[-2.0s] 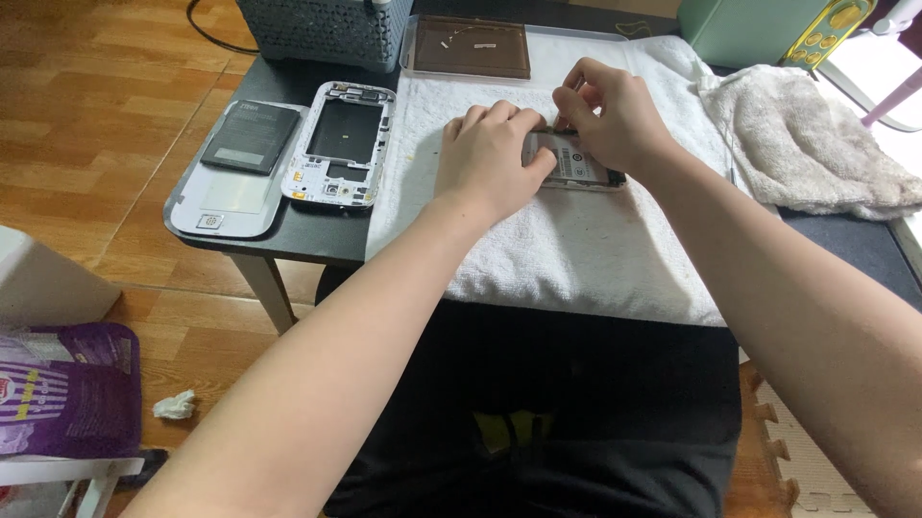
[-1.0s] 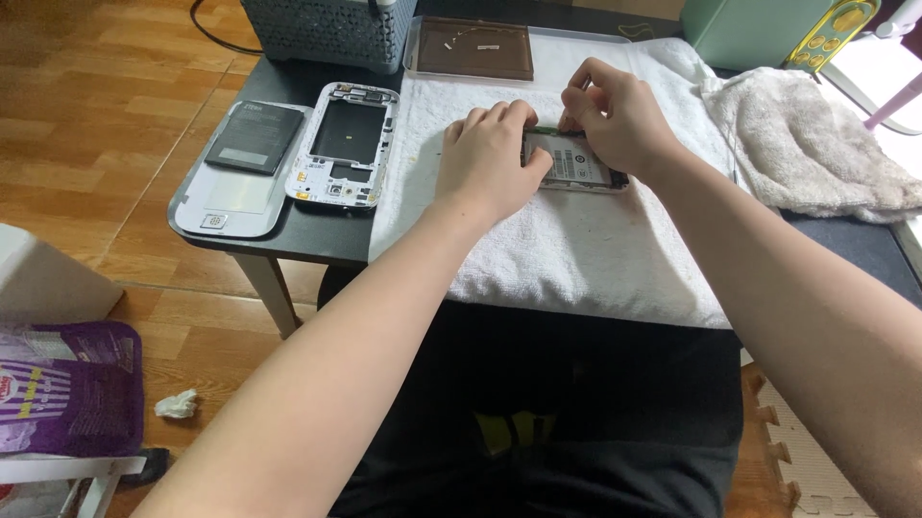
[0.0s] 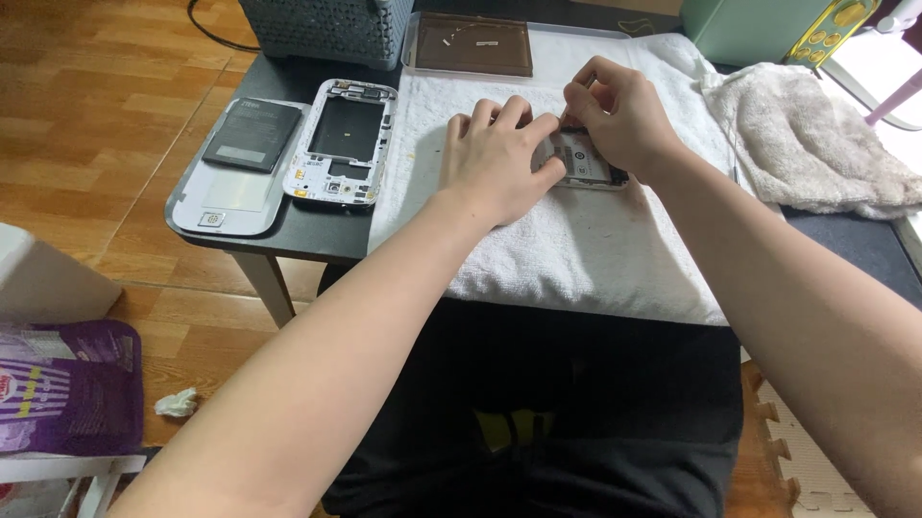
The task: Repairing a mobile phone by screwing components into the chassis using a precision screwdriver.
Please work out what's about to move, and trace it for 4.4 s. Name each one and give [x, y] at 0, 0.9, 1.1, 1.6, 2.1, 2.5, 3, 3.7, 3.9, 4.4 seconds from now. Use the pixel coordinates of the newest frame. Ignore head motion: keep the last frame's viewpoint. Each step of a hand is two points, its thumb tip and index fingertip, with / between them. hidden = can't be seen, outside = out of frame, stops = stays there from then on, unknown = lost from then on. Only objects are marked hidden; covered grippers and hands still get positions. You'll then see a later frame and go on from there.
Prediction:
left hand: [559, 158]/[555, 127] [544, 147]/[530, 131] [542, 147]/[529, 130] [543, 148]/[527, 134] [541, 145]/[526, 133] stops
right hand: [568, 89]/[573, 106] [560, 99]/[565, 105] [558, 98]/[564, 107] [552, 95]/[572, 110] [555, 88]/[613, 113] [570, 90]/[586, 103] [553, 85]/[572, 99] [559, 92]/[572, 100] [558, 97]/[577, 119] [552, 93]/[565, 98]

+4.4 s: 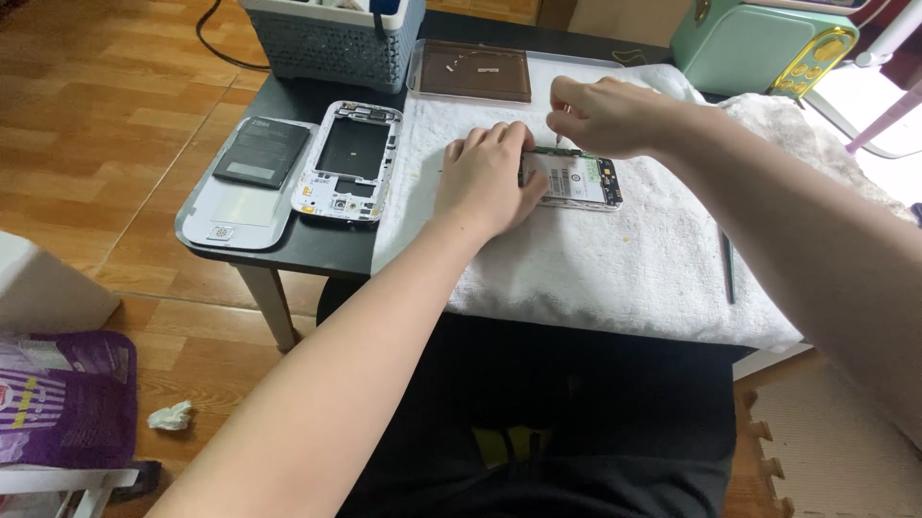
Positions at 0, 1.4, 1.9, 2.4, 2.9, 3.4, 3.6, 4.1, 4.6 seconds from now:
small metal precision screwdriver: [563, 122] [566, 133] [566, 136] [565, 136] [567, 137] [566, 135] [564, 135] [567, 137] [647, 147]
left hand: [538, 165]/[527, 155] [543, 166]/[529, 155] [539, 172]/[528, 147] [535, 171]/[525, 150] [534, 172]/[526, 152] [536, 168]/[525, 151] [537, 163]/[523, 147] [544, 171]/[527, 152] [561, 175]/[563, 158]
right hand: [554, 118]/[565, 122] [562, 137]/[583, 134] [565, 140]/[582, 138] [553, 143]/[580, 142] [547, 136]/[594, 145] [569, 133]/[575, 144] [569, 139]/[574, 141] [548, 139]/[587, 146] [641, 149]/[650, 145]

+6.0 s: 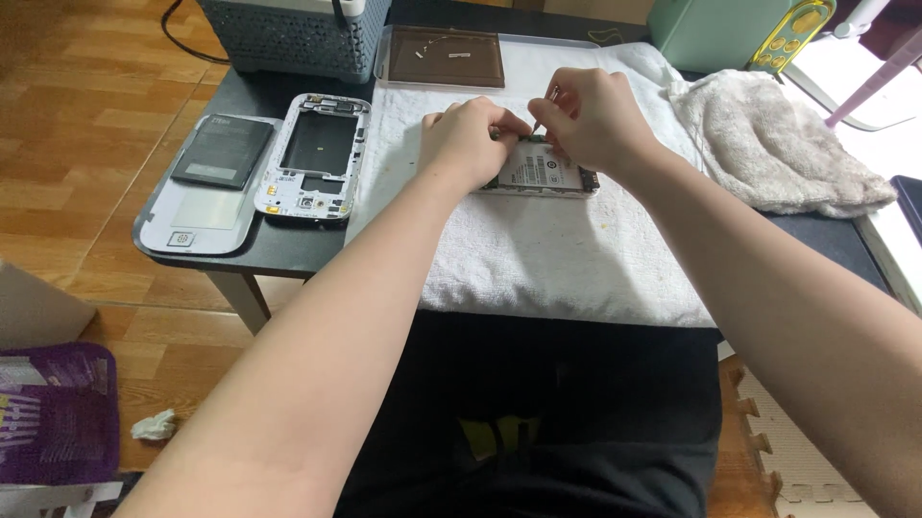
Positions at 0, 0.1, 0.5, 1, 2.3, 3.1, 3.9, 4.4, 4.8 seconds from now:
right hand: [535, 105]/[551, 125] [536, 105]/[559, 128] [529, 114]/[551, 127] [547, 111]/[545, 131] [543, 107]/[561, 140] [543, 114]/[550, 145] [542, 115]/[555, 144] stops

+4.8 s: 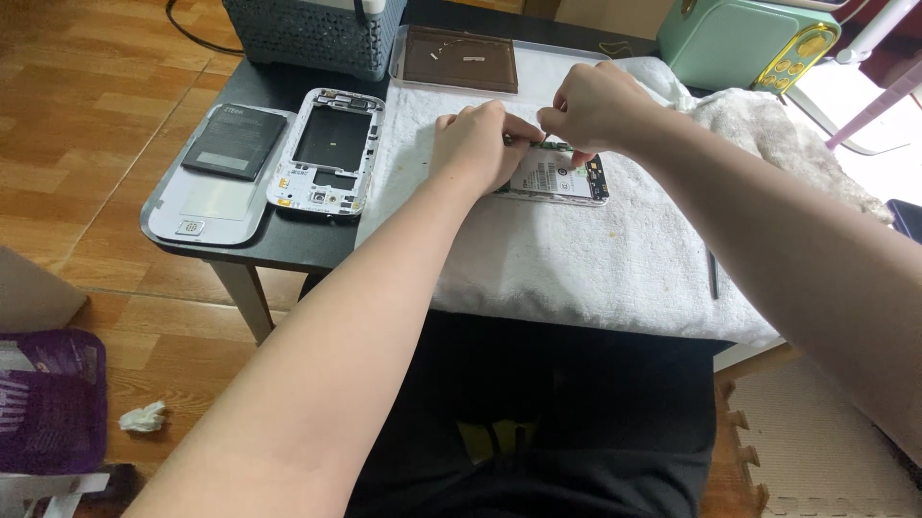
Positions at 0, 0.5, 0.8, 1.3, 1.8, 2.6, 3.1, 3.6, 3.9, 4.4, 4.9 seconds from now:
right hand: [553, 114]/[568, 145] [543, 121]/[570, 136] [554, 116]/[563, 126] [557, 124]/[560, 125] [578, 122]/[553, 130] [547, 126]/[557, 124] [526, 129]/[584, 139] [535, 129]/[574, 135] [526, 128]/[588, 142] [546, 128]/[561, 129] [533, 122]/[571, 138]

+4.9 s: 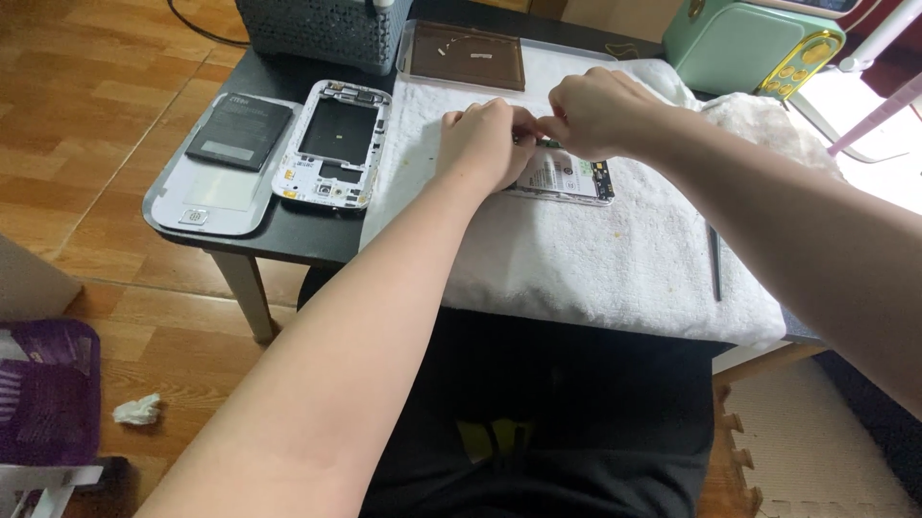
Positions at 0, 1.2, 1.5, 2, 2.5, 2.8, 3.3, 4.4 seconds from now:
small metal precision screwdriver: [552, 127] [548, 130] [549, 128] [620, 120] [636, 143] [612, 111] [582, 118] [599, 104]
left hand: [525, 133]/[538, 145] [521, 137]/[537, 136] [524, 137]/[534, 134] [539, 137]/[551, 144] [542, 143]/[546, 155] [536, 139]/[544, 156] [404, 74]/[432, 54] [476, 69]/[483, 62]
right hand: [539, 120]/[577, 137] [544, 122]/[567, 134] [532, 121]/[578, 146] [611, 113]/[616, 128] [619, 142]/[625, 148] [599, 113]/[602, 113] [573, 90]/[567, 127] [585, 94]/[586, 108]

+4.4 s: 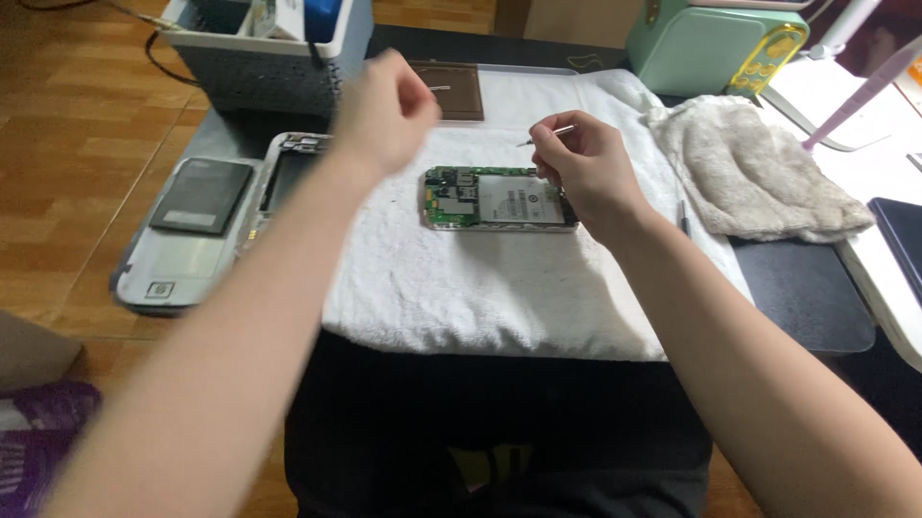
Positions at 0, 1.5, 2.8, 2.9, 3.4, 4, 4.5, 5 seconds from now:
small metal precision screwdriver: [549, 135] [481, 134] [484, 136] [480, 138] [480, 138] [483, 139] [490, 141] [482, 139]
left hand: [424, 111]/[429, 105] [460, 157]/[442, 132] [453, 182]/[458, 177] stops
right hand: [534, 127]/[536, 140] [469, 120]/[472, 143] [476, 136]/[482, 145] [471, 138]/[479, 147] [470, 141]/[478, 149] [470, 139]/[480, 147] [479, 141]/[483, 152] [469, 144]/[476, 152]

